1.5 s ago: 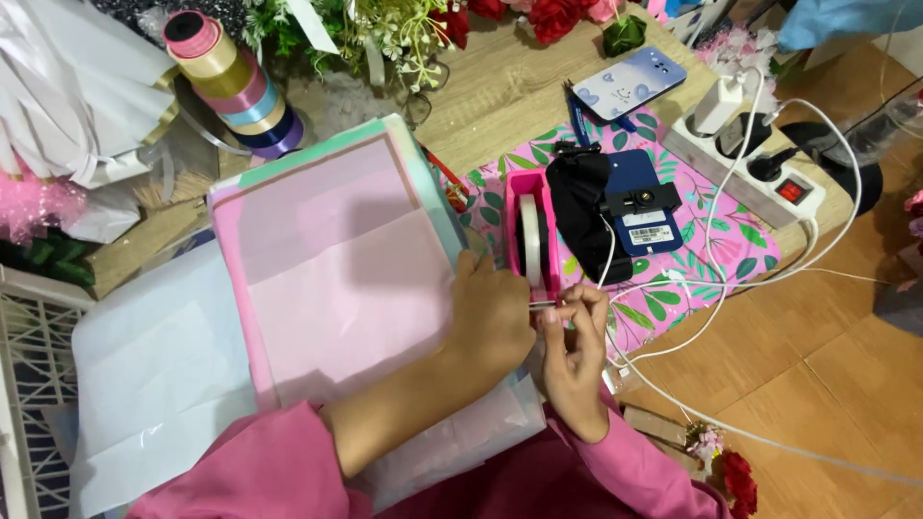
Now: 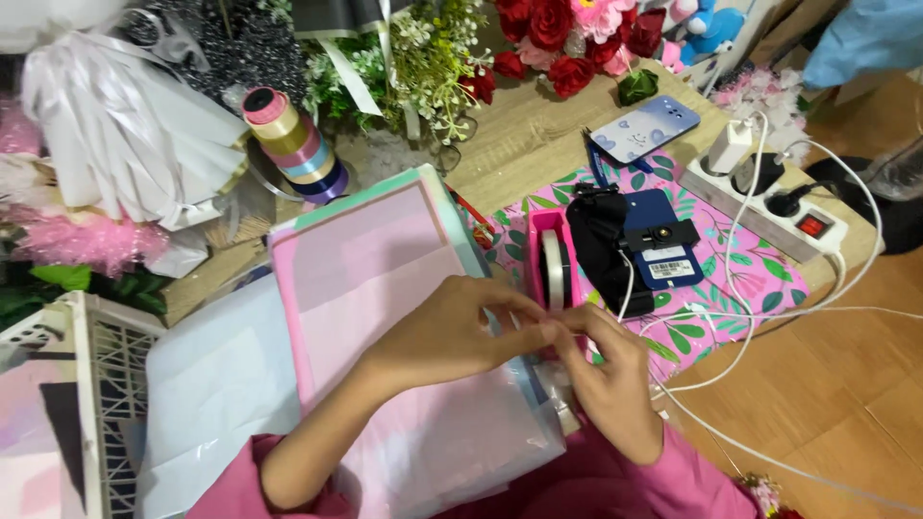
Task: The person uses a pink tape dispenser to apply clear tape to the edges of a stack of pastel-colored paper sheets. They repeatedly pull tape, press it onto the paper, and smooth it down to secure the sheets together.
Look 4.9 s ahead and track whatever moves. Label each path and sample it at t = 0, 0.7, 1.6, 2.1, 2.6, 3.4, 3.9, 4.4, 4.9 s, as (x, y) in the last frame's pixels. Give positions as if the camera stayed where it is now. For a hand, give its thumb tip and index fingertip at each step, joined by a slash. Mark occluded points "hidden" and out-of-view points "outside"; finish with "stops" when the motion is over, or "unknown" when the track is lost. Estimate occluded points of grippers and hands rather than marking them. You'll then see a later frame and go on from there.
piece of clear tape: (555, 324) (459, 274) (465, 268) (465, 270) (464, 272) (463, 281) hidden hidden hidden
left hand: (554, 328)/(554, 336) (446, 267)/(449, 268) (458, 254)/(459, 253) (458, 259)/(454, 259) (455, 260)/(455, 265) (467, 265)/(453, 244) (372, 375)/(374, 352) (276, 483)/(247, 450) (235, 495)/(220, 472)
right hand: (550, 326)/(549, 330) (465, 286)/(462, 287) (471, 287)/(475, 276) (471, 287)/(476, 275) (464, 289)/(473, 267) (453, 323)/(451, 291) (464, 425)/(446, 392) outside (251, 517)/(232, 491)

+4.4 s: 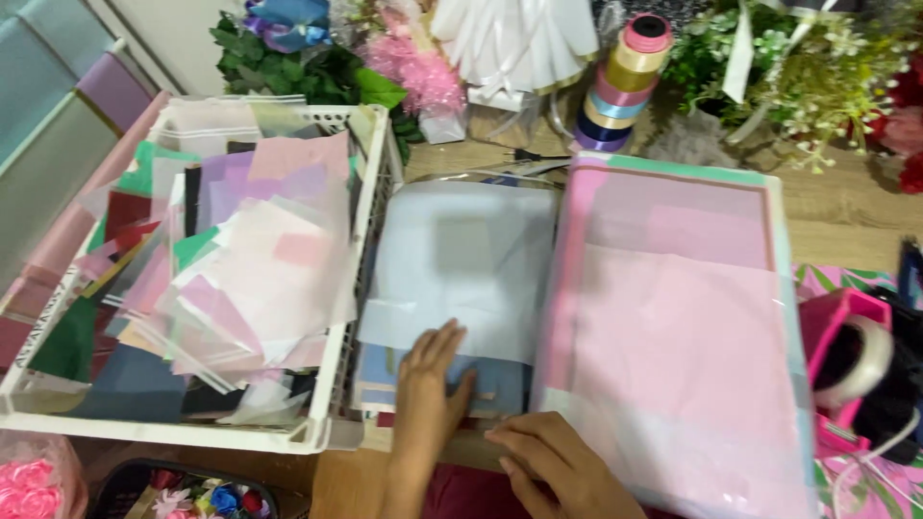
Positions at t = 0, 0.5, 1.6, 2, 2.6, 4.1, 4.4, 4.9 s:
white sheet in clear plastic sleeve: (461, 271) (458, 277) (658, 278) (690, 297) (695, 292) (686, 303) (690, 304) (699, 311)
left hand: (470, 372)/(463, 329) (443, 360)/(452, 335) (550, 354)/(627, 338) (650, 418)/(666, 364) (640, 400)/(658, 354) (631, 393)/(641, 324) (630, 397)/(633, 318) (564, 345)/(535, 296)
right hand: (503, 461)/(489, 437) (486, 395)/(478, 362) (767, 429)/(767, 375) (813, 439)/(798, 408) (809, 439)/(809, 413) (769, 422)/(782, 374) (769, 423)/(787, 378) (810, 403)/(855, 362)

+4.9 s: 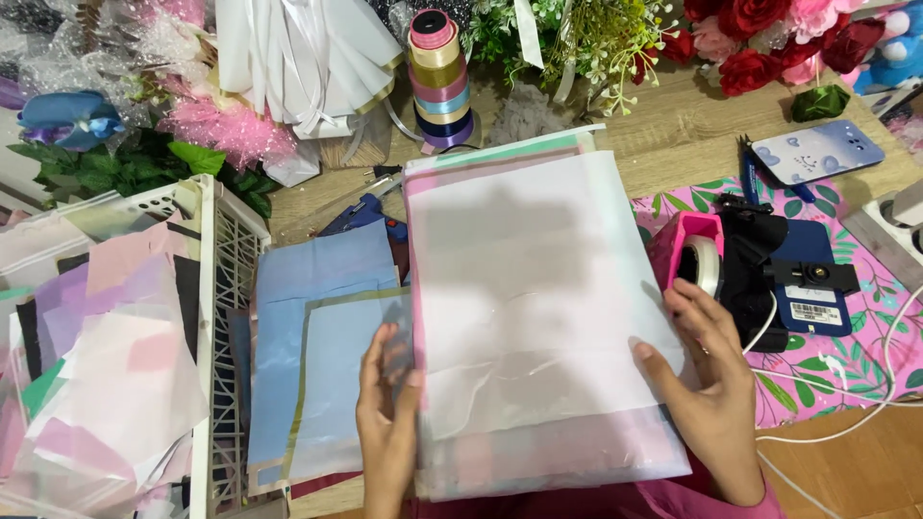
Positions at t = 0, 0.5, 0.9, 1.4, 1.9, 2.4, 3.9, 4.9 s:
white sheet in clear plastic sleeve: (534, 291) (532, 292) (489, 293) (292, 311) (288, 301) (315, 335) (306, 332) (420, 314)
left hand: (414, 370)/(387, 326) (445, 369)/(428, 320) (407, 380)/(361, 343) (275, 419)/(201, 403) (385, 399)/(360, 355) (443, 474)/(395, 374) (381, 411)/(363, 368) (484, 410)/(490, 387)
right hand: (642, 349)/(667, 298) (644, 336)/(632, 312) (660, 342)/(625, 301) (648, 329)/(657, 281) (631, 324)/(647, 286) (628, 321)/(635, 290) (641, 366)/(644, 311) (560, 411)/(543, 353)

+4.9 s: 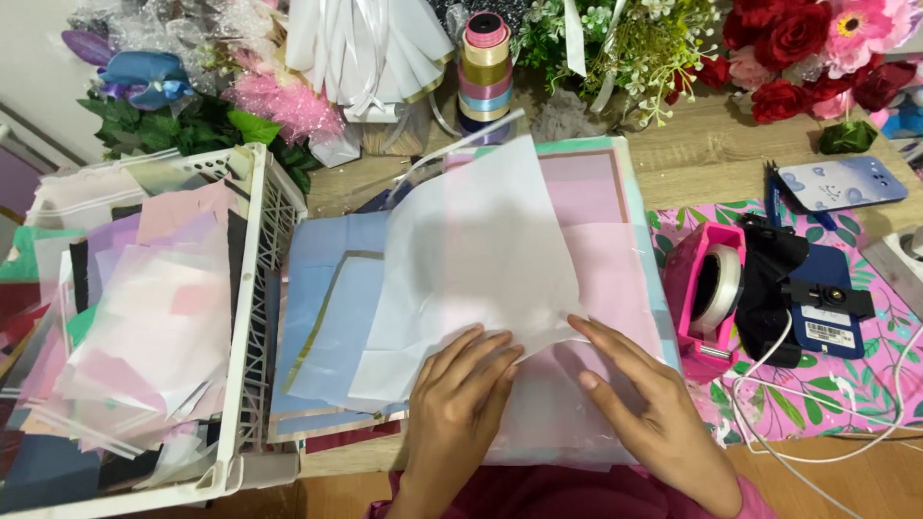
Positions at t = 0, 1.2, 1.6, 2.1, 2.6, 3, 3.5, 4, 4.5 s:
white sheet in clear plastic sleeve: (469, 267) (548, 304) (579, 304) (615, 314) (589, 300) (589, 293) (573, 299) (587, 293) (582, 300)
piece of clear tape: hidden hidden hidden hidden hidden hidden (721, 367) (708, 361) (699, 371)
left hand: (511, 370)/(519, 350) (518, 421)/(516, 410) (520, 421)/(526, 396) (721, 448)/(697, 383) (761, 421)/(713, 353) (719, 404)/(707, 348) (712, 410)/(697, 354) (706, 413)/(703, 346) (714, 410)/(709, 360)
right hand: (583, 377)/(570, 324) (636, 437)/(633, 414) (648, 444)/(650, 400) (750, 397)/(791, 355) (718, 342)/(712, 341) (730, 347)/(720, 355) (728, 380)/(717, 387) (710, 367)/(702, 382) (698, 376)/(690, 382)

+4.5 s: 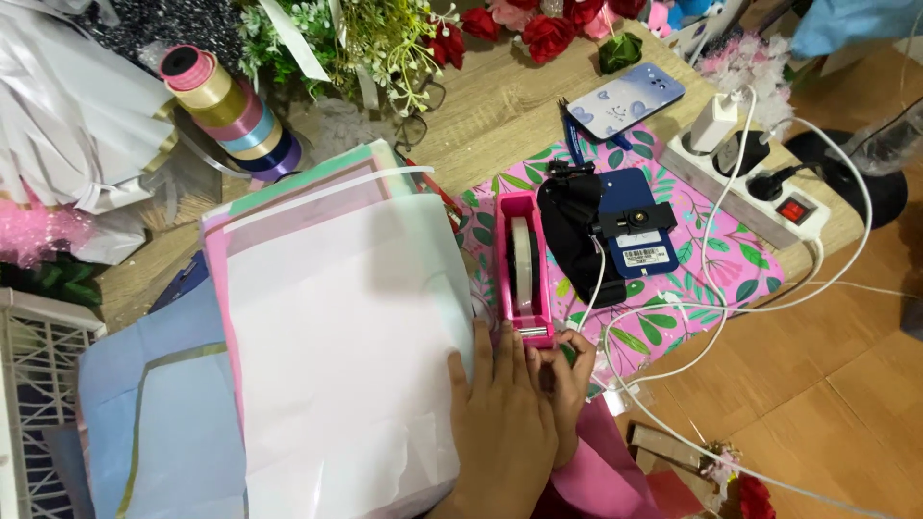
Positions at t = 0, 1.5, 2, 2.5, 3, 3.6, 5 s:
white sheet in clear plastic sleeve: (353, 353) (354, 368) (355, 361) (343, 375) (340, 368) (337, 368) (350, 353)
piece of clear tape: (535, 347) (521, 432) (509, 410) (509, 403) (502, 428) (507, 435) (513, 423)
left hand: (540, 393)/(528, 341) (521, 432)/(517, 423) (482, 425)/(501, 409) (471, 410)/(488, 387) (476, 418)/(492, 397) (498, 425)/(497, 419) (498, 431)/(506, 388)
right hand: (535, 353)/(531, 362) (524, 443)/(522, 447) (521, 420)/(520, 431) (535, 420)/(531, 427) (515, 454)/(513, 461) (515, 455)/(517, 460) (513, 454)/(540, 468)

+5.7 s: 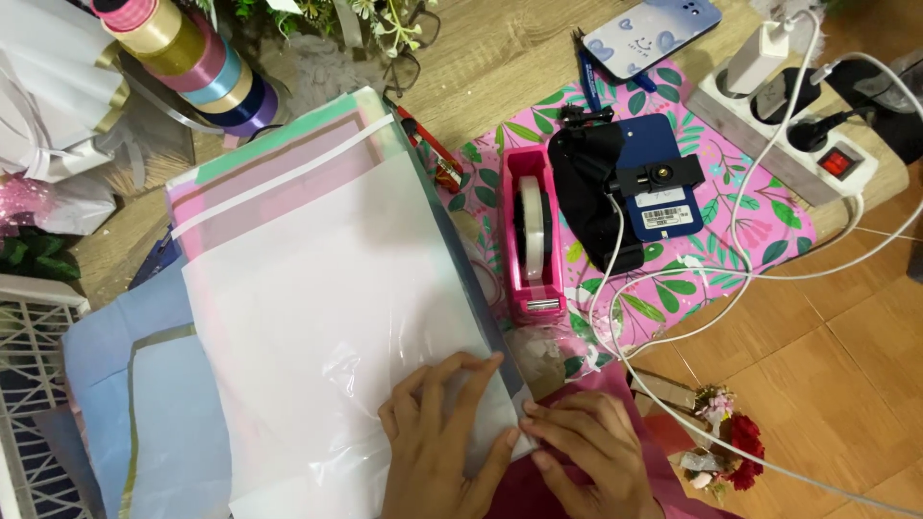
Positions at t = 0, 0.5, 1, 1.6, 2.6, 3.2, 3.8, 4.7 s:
piece of clear tape: hidden hidden hidden (543, 301) (547, 321) (567, 346) (530, 374) (511, 368)
left hand: (513, 427)/(499, 359) (513, 429)/(494, 377) (559, 381)/(523, 319) (545, 366)/(531, 315) (547, 359)/(537, 321) (545, 368)/(534, 313) (475, 399)/(464, 355) (472, 398)/(468, 344)
right hand: (534, 452)/(526, 421) (546, 423)/(534, 413) (545, 309)/(548, 290) (555, 294)/(546, 301) (539, 321)/(540, 348) (580, 367)/(578, 361) (540, 388)/(540, 396) (518, 385)/(517, 389)

